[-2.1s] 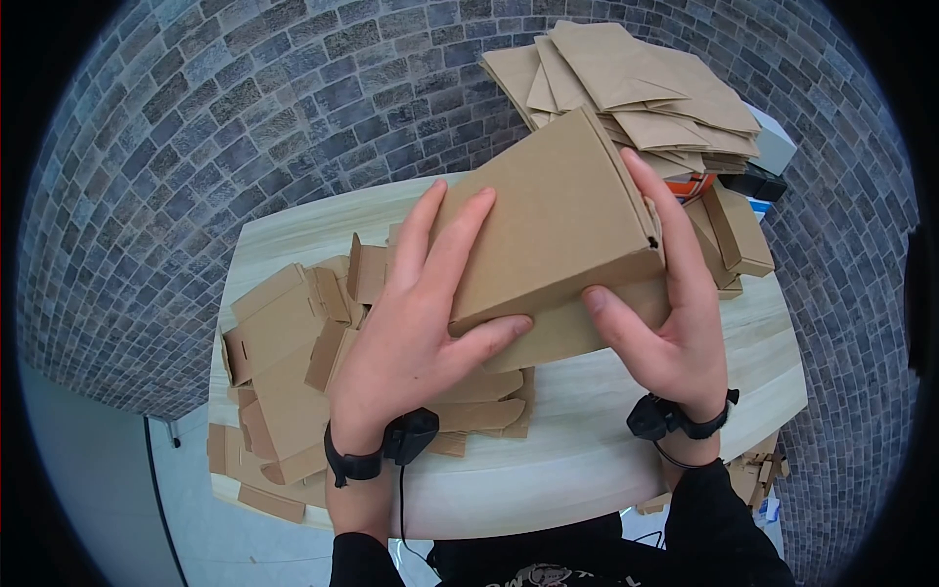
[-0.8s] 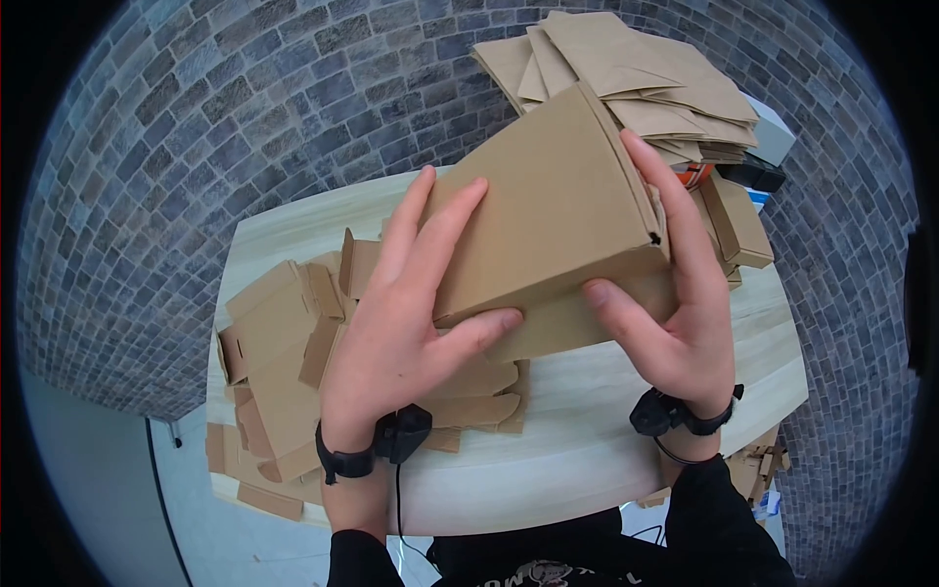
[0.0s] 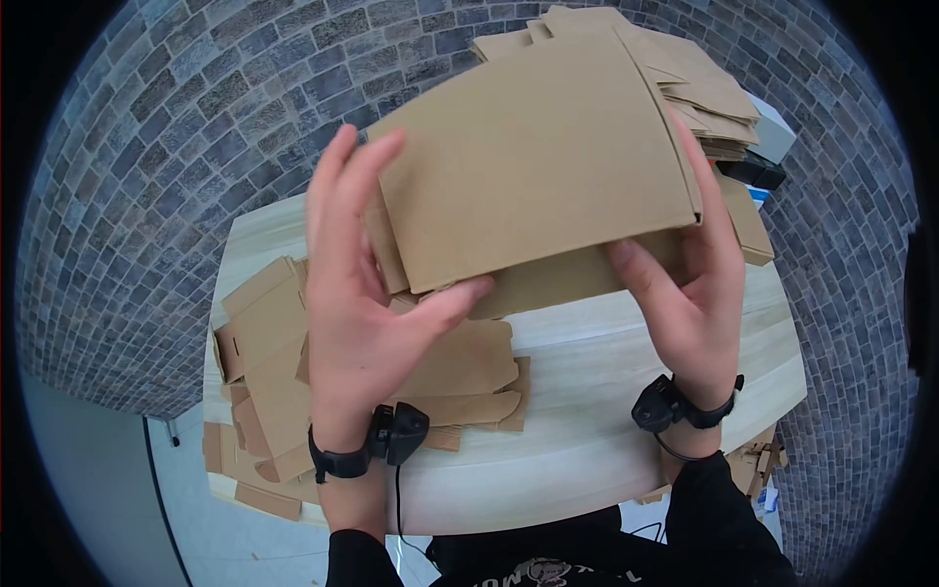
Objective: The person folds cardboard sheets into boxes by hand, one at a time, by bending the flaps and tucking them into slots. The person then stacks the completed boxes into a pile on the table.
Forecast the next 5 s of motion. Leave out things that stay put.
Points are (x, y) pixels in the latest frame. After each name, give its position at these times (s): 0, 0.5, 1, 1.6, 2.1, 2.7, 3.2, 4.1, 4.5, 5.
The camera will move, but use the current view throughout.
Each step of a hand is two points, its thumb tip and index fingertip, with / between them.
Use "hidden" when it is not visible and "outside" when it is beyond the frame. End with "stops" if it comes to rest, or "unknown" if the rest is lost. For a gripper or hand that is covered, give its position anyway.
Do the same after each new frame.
brown cardboard box with creased front flap: (536, 173) (508, 163) (539, 153) (525, 154) (536, 153) (543, 157) (542, 158) (532, 158) (530, 161) (525, 163)
left hand: (465, 282)/(409, 135) (424, 215)/(350, 142) (428, 217)/(382, 147) (334, 223)/(353, 173) (345, 232)/(366, 184) (367, 251)/(377, 212) (371, 245)/(388, 236) (438, 242)/(403, 224) (464, 260)/(393, 209) (442, 253)/(401, 201)
right hand: (621, 241)/(664, 119) (590, 231)/(620, 134) (594, 247)/(671, 115) (626, 273)/(679, 134) (647, 241)/(691, 135) (671, 241)/(693, 134) (677, 234)/(697, 138) (681, 208)/(662, 143) (672, 207)/(656, 142) (645, 211)/(644, 144)

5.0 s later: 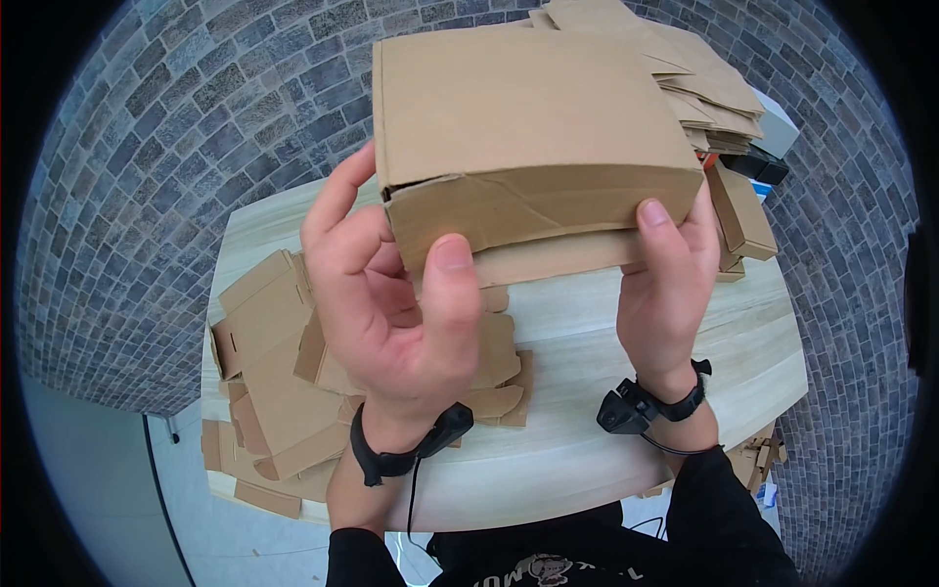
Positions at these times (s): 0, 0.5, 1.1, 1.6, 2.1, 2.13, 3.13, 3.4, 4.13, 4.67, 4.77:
brown cardboard box with creased front flap: (534, 150) (514, 157) (482, 146) (524, 143) (542, 142) (542, 142) (545, 146) (546, 139) (530, 174) (476, 200) (450, 186)
left hand: (446, 244)/(403, 188) (463, 257)/(401, 148) (387, 248)/(328, 150) (391, 253)/(334, 141) (352, 217)/(379, 145) (357, 212)/(379, 141) (327, 209)/(385, 173) (378, 204)/(379, 158) (356, 211)/(308, 141) (347, 181)/(357, 170) (314, 172)/(315, 164)
right hand: (658, 202)/(655, 133) (619, 207)/(615, 148) (600, 207)/(618, 123) (640, 213)/(661, 111) (618, 206)/(663, 142) (621, 204)/(664, 145) (609, 196)/(642, 125) (605, 203)/(635, 122) (647, 193)/(641, 136) (630, 175)/(614, 128) (618, 177)/(608, 127)

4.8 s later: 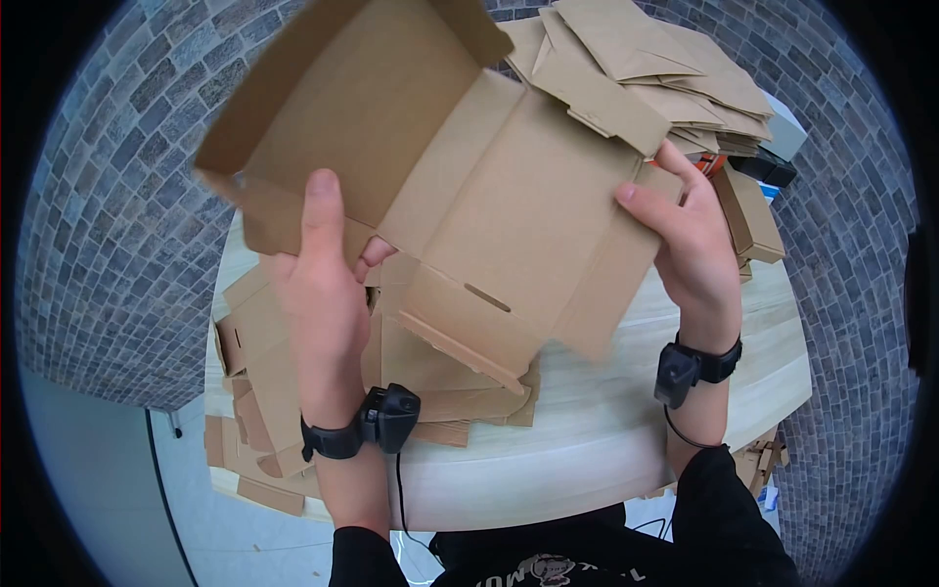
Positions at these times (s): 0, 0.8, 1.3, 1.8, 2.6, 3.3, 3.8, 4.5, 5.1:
brown cardboard box with creased front flap: (462, 183) (481, 165) (561, 252) (541, 251) (513, 239) (520, 241) (532, 287) (513, 282) (531, 216)
left hand: (323, 167)/(323, 160) (373, 198)/(338, 177) (420, 142)/(437, 121) (394, 176)/(385, 138) (313, 197)/(381, 133) (375, 174)/(413, 148) (385, 180)/(402, 146) (380, 190)/(417, 174) (334, 215)/(416, 128)
right hand: (632, 178)/(621, 127) (610, 200)/(588, 157) (639, 233)/(629, 202) (603, 119)/(609, 88) (644, 211)/(634, 125) (664, 219)/(645, 111) (636, 208)/(594, 142) (610, 371)/(559, 128) (676, 199)/(638, 160)

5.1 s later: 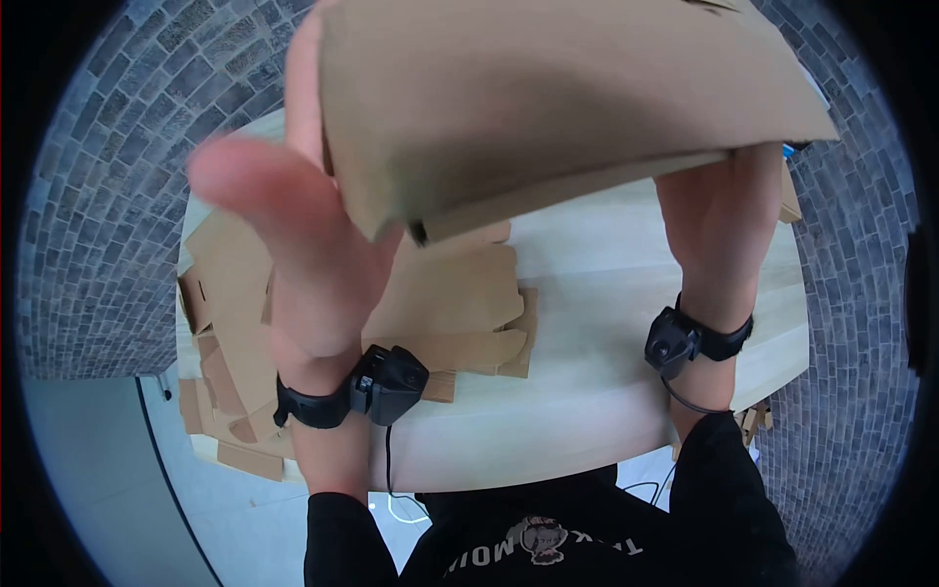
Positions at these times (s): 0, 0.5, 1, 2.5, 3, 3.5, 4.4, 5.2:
brown cardboard box with creased front flap: (558, 103) (534, 78) (578, 67) (507, 75) (673, 206) (683, 189) (724, 174) (724, 174)
brown cardboard box blank with rounded tabs: (437, 293) (437, 293) (437, 293) (437, 293) (437, 293) (437, 293) (421, 238) (345, 81)
left hand: (223, 94)/outside (392, 56)/outside (446, 118)/outside (331, 93)/(319, 15) (416, 189)/(384, 22) (349, 403)/(389, 266) (318, 181)/(312, 187) (158, 133)/(139, 54)
right hand: (745, 120)/(700, 61) (690, 75)/(635, 20) (740, 76)/(774, 24) (657, 141)/(642, 4) (736, 317)/(814, 201) (701, 272)/(671, 246) (538, 172)/(546, 170) (658, 61)/(630, 53)

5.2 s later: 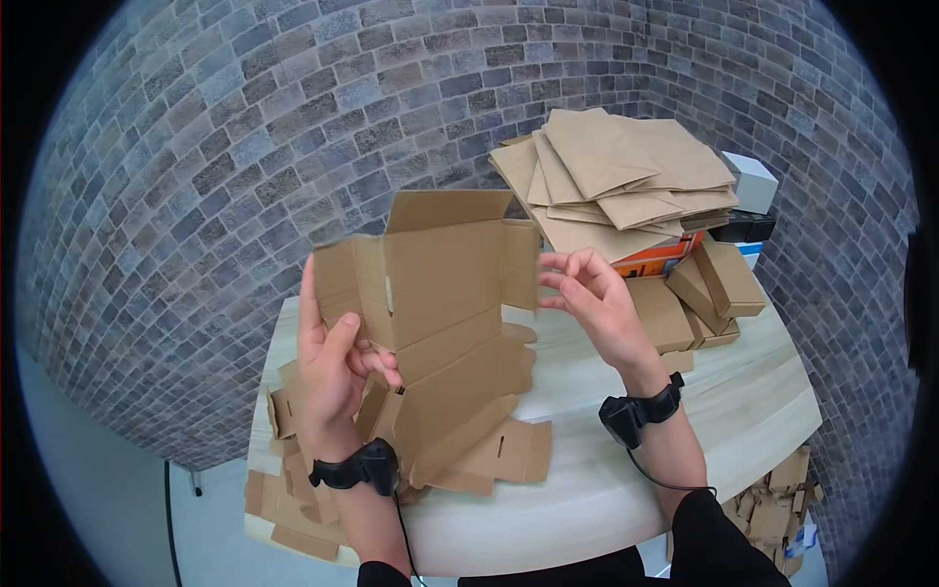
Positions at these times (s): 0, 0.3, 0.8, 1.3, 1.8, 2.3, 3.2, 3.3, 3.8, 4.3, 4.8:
brown cardboard box blank with rounded tabs: (443, 323) (450, 324) (467, 333) (512, 292) (507, 347) (503, 345) (531, 369) (531, 369) (520, 277) (525, 289) (527, 302)
left hand: (348, 313)/(318, 256) (362, 315)/(333, 254) (376, 331)/(354, 255) (431, 314)/(403, 258) (429, 331)/(411, 274) (456, 341)/(426, 274) (395, 365)/(427, 262) (449, 408)/(427, 261) (472, 318)/(439, 271) (424, 342)/(450, 279) (461, 343)/(456, 310)
right hand: (566, 279)/(559, 273) (582, 275)/(554, 258) (601, 313)/(542, 283) (588, 290)/(584, 246) (590, 326)/(571, 242) (580, 335)/(567, 239) (570, 298)/(559, 252) (570, 296)/(556, 251) (609, 261)/(564, 265) (613, 265)/(564, 273) (604, 276)/(563, 280)

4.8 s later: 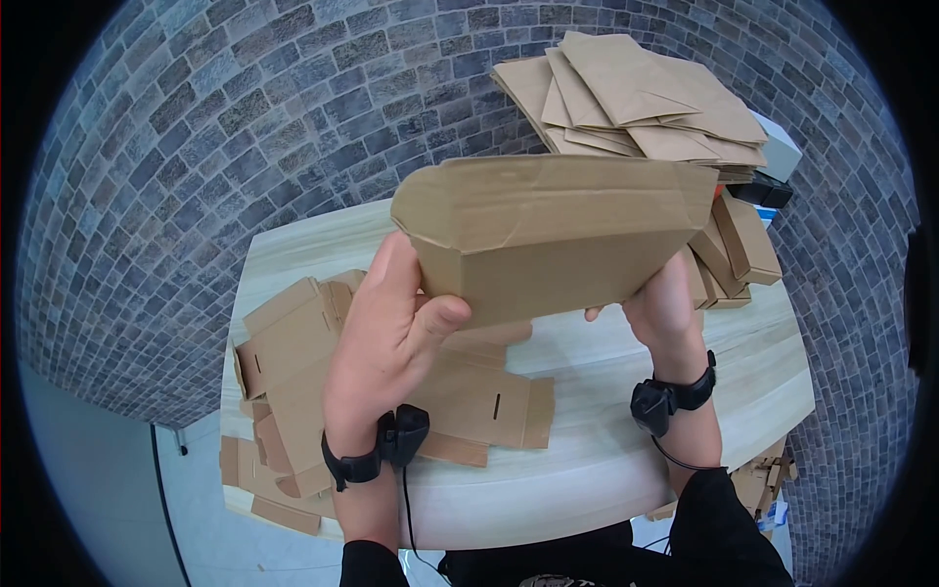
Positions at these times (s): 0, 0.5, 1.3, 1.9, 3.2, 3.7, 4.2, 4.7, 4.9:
brown cardboard box blank with rounded tabs: (555, 242) (555, 273) (542, 217) (519, 236) (514, 255) (535, 273) (563, 295) (556, 299) (556, 305)
left hand: (471, 299)/(456, 247) (479, 324)/(472, 249) (461, 242)/(452, 199) (397, 235)/(332, 187) (361, 228)/(389, 170) (396, 230)/(421, 199) (431, 239)/(467, 223) (422, 239)/(453, 241) (431, 236)/(463, 236)
right hand: (647, 219)/(591, 216) (652, 192)/(613, 177) (639, 211)/(604, 180) (630, 244)/(626, 175) (599, 262)/(623, 167) (624, 262)/(647, 155) (642, 240)/(656, 186) (682, 221)/(646, 213) (668, 224)/(643, 213)

